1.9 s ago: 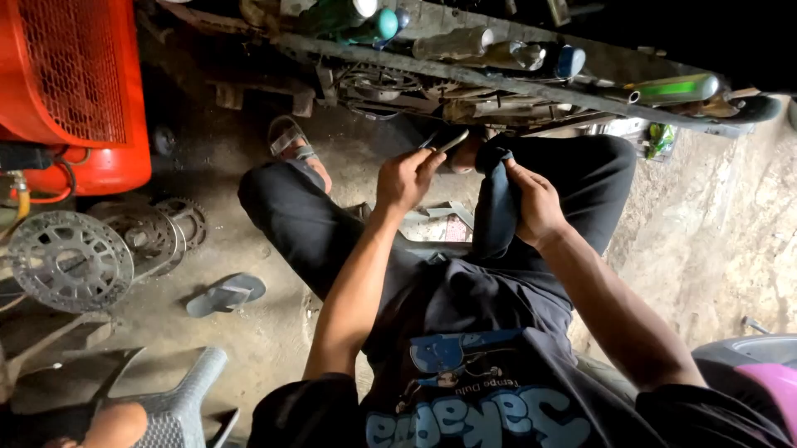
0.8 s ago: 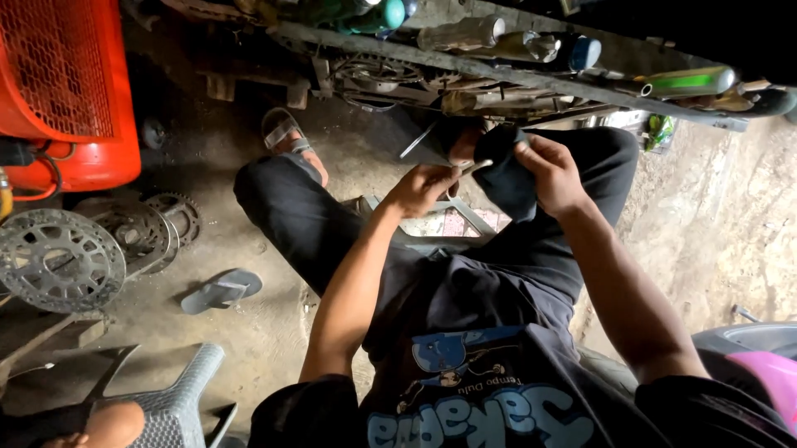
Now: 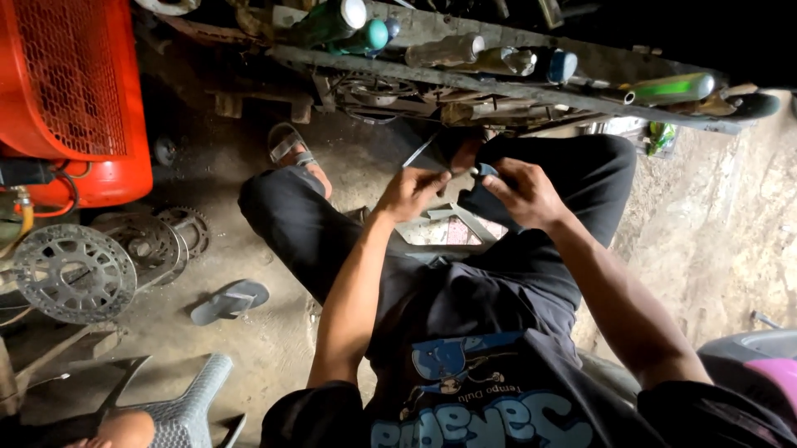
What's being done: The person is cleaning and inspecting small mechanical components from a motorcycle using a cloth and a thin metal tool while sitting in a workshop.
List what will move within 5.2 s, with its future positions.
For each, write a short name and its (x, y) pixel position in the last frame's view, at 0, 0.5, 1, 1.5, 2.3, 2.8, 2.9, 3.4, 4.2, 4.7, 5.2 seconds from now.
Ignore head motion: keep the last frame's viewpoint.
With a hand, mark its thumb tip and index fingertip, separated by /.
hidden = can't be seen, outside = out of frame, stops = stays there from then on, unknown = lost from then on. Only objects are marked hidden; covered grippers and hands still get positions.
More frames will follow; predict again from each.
dark blue cloth: (486, 197) (482, 178) (474, 207) (499, 180) (460, 159) (478, 171) (480, 170) (488, 175) (480, 188) (466, 169) (464, 161)
L-shaped hex key: (458, 173) (443, 152) (455, 171) (411, 143) (447, 171) (462, 176) (459, 173) (458, 152) (454, 169) (453, 155) (450, 161)
left hand: (446, 178)/(436, 198) (427, 162)/(424, 185) (441, 173)/(429, 198) (398, 150)/(407, 178) (446, 176)/(456, 188) (460, 194)/(461, 191) (453, 189)/(451, 178) (442, 172)/(446, 167) (450, 174)/(456, 175) (436, 167)/(440, 189) (436, 169)/(439, 190)
right hand: (485, 179)/(494, 179) (490, 166)/(503, 172) (484, 149)/(459, 166) (528, 152)/(510, 166) (464, 157)/(461, 139) (479, 152)/(486, 153) (481, 145)/(490, 152) (508, 135)/(495, 139) (504, 153)/(482, 155) (506, 141)/(495, 129) (487, 145)/(470, 157)

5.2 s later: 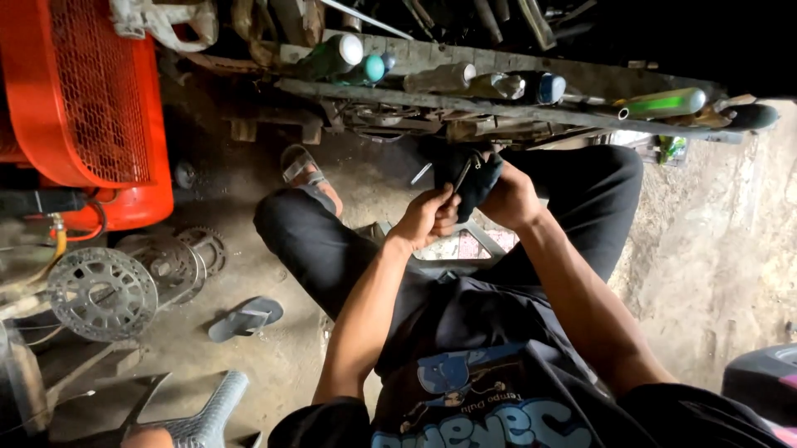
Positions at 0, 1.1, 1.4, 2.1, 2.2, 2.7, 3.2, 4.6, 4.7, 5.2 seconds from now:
dark blue cloth: (474, 177) (464, 200) (463, 219) (454, 223) (453, 227) (465, 247) (472, 230) (465, 225) (460, 222) (471, 196)
L-shaped hex key: (462, 175) (436, 186) (452, 213) (434, 206) (438, 205) (449, 207) (460, 209) (441, 218) (441, 213) (454, 175)
left hand: (448, 184)/(452, 205) (433, 195)/(432, 187) (453, 211)/(445, 209) (430, 205)/(421, 212) (433, 206)/(426, 207) (456, 218)/(454, 213) (463, 223)/(450, 222) (443, 216)/(429, 225) (445, 210)/(432, 224) (403, 168)/(421, 194)
right hand: (497, 160)/(480, 172) (467, 199)/(472, 196) (465, 221)/(462, 215) (458, 220)/(455, 218) (456, 220)/(449, 224) (453, 211)/(437, 222) (460, 211)/(446, 221) (463, 224)/(455, 215) (461, 219)/(457, 211) (475, 195)/(476, 193)

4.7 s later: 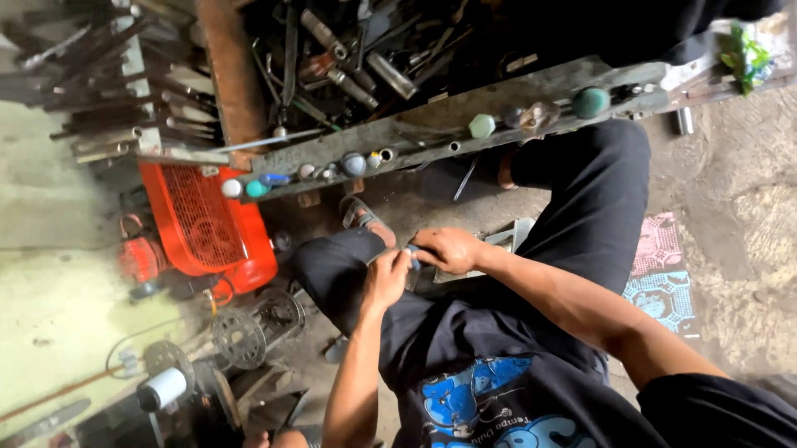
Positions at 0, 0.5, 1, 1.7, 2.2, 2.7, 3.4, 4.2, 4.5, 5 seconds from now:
dark blue cloth: (417, 260) (417, 237) (421, 253) (416, 255) (430, 229) (429, 254) (428, 264) (428, 252) (421, 257) (426, 263)
L-shaped hex key: (408, 253) (396, 224) (403, 238) (402, 240) (382, 259) (408, 236) (414, 241) stops
left hand: (408, 251)/(407, 262) (357, 229)/(378, 245) (392, 235)/(387, 223) (388, 227)/(384, 222) (363, 241)/(362, 233) (402, 237)/(402, 228) (412, 241)/(412, 235) (405, 246)/(404, 245) (414, 250)/(411, 256) (413, 236)/(403, 234)
right hand: (415, 258)/(415, 250) (417, 237)/(423, 233) (418, 247)/(427, 247) (414, 252)/(420, 248) (437, 209)/(434, 220) (428, 236)/(415, 237) (415, 257)/(412, 250) (419, 246)/(423, 238) (417, 252)/(419, 242) (420, 265)/(420, 252)

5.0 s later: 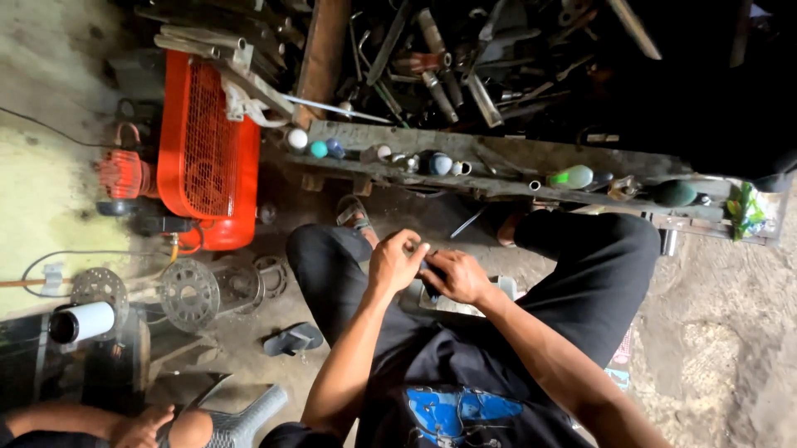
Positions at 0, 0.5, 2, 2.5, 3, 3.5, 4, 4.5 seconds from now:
dark blue cloth: (431, 275) (437, 269) hidden hidden hidden (418, 251) (422, 249) (416, 252)
L-shaped hex key: (421, 253) (423, 252) hidden hidden (327, 238) (279, 113) (321, 50) (326, 58)
left hand: (426, 246)/(416, 241) (418, 257)/(414, 256) (391, 241)/(365, 235) (362, 240)/(354, 241) (301, 253)/(312, 268) (247, 135)/(252, 141) (305, 44)/(307, 50) (282, 60)/(280, 66)
right hand: (424, 276)/(428, 263) (432, 258)/(434, 254) (440, 259)/(436, 249) (421, 254)/(418, 244) (420, 249)/(418, 239) (417, 242)/(421, 241) (418, 239)/(422, 236) (413, 241)/(416, 240)

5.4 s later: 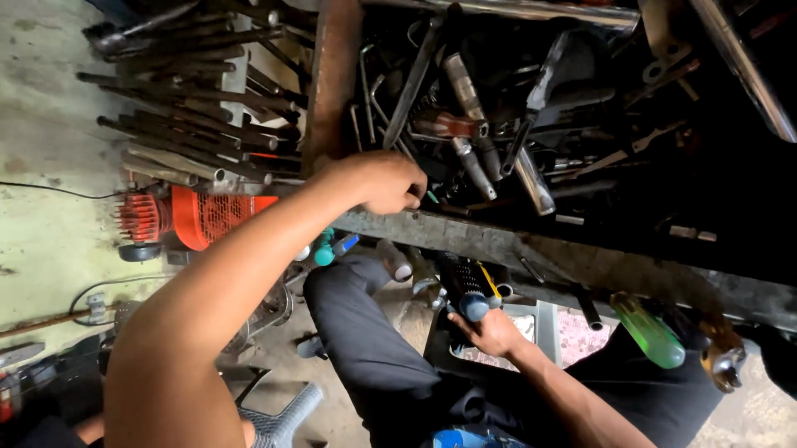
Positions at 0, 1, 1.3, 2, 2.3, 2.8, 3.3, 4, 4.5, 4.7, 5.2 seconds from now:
dark blue cloth: hidden (462, 322) (486, 375) (467, 387) (469, 393) (467, 409) (506, 353) (562, 332) (523, 347) (506, 355) (480, 367)
steel bit with socket end: (436, 208) (421, 186) (377, 329) (454, 369) (456, 354) (448, 376) (469, 318) (460, 348) (485, 356) (467, 332) (467, 327)
left hand: (414, 205)/(416, 199) (414, 236)/(428, 222) (369, 406)/(382, 391) (443, 407)/(442, 389) (452, 380)/(442, 367) (434, 396)/(432, 393) (437, 356)/(446, 365) (437, 383)/(446, 385) (460, 392)/(474, 395) (452, 373)/(470, 377) (444, 361)/(441, 334)
right hand: (453, 319)/(461, 316) (489, 299)/(469, 304) (512, 332)/(476, 333) (463, 377)/(473, 377) (464, 389)/(474, 377) (470, 415)/(471, 394) (535, 343)/(515, 334) (583, 321)/(562, 321) (551, 319)/(524, 325) (541, 338)/(505, 334) (477, 365)/(468, 362)

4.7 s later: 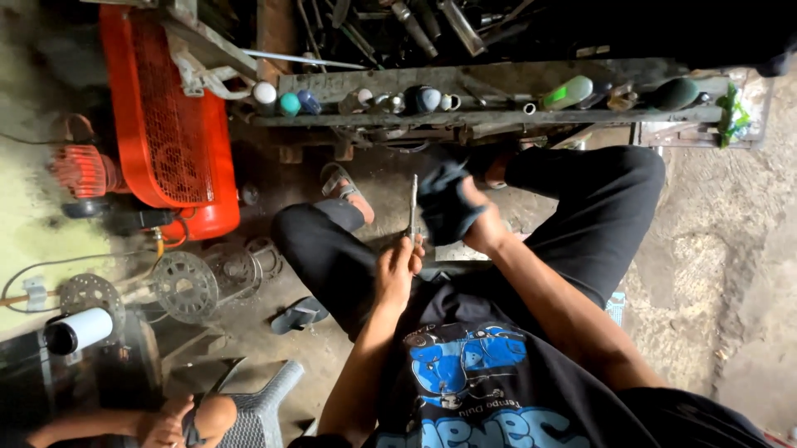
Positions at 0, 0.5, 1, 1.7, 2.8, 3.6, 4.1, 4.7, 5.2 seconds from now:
dark blue cloth: (447, 202) (428, 225) (425, 229) (433, 233) (423, 222) (424, 232) (466, 178) (432, 219) (431, 221)
left hand: (406, 239)/(422, 242) (395, 218)/(388, 200) (402, 207)/(402, 202) (410, 198)/(410, 194) (386, 195)/(388, 191) (370, 204)/(384, 200) (400, 226)/(394, 209) (425, 211)/(417, 205) (409, 203)/(400, 217)
right hand: (470, 175)/(442, 184) (424, 220)/(418, 226) (422, 221)/(418, 231) (433, 212)/(423, 222) (418, 220)/(427, 219) (424, 229)/(431, 224) (493, 154)/(475, 168) (426, 226)/(430, 218) (426, 225)/(446, 217)

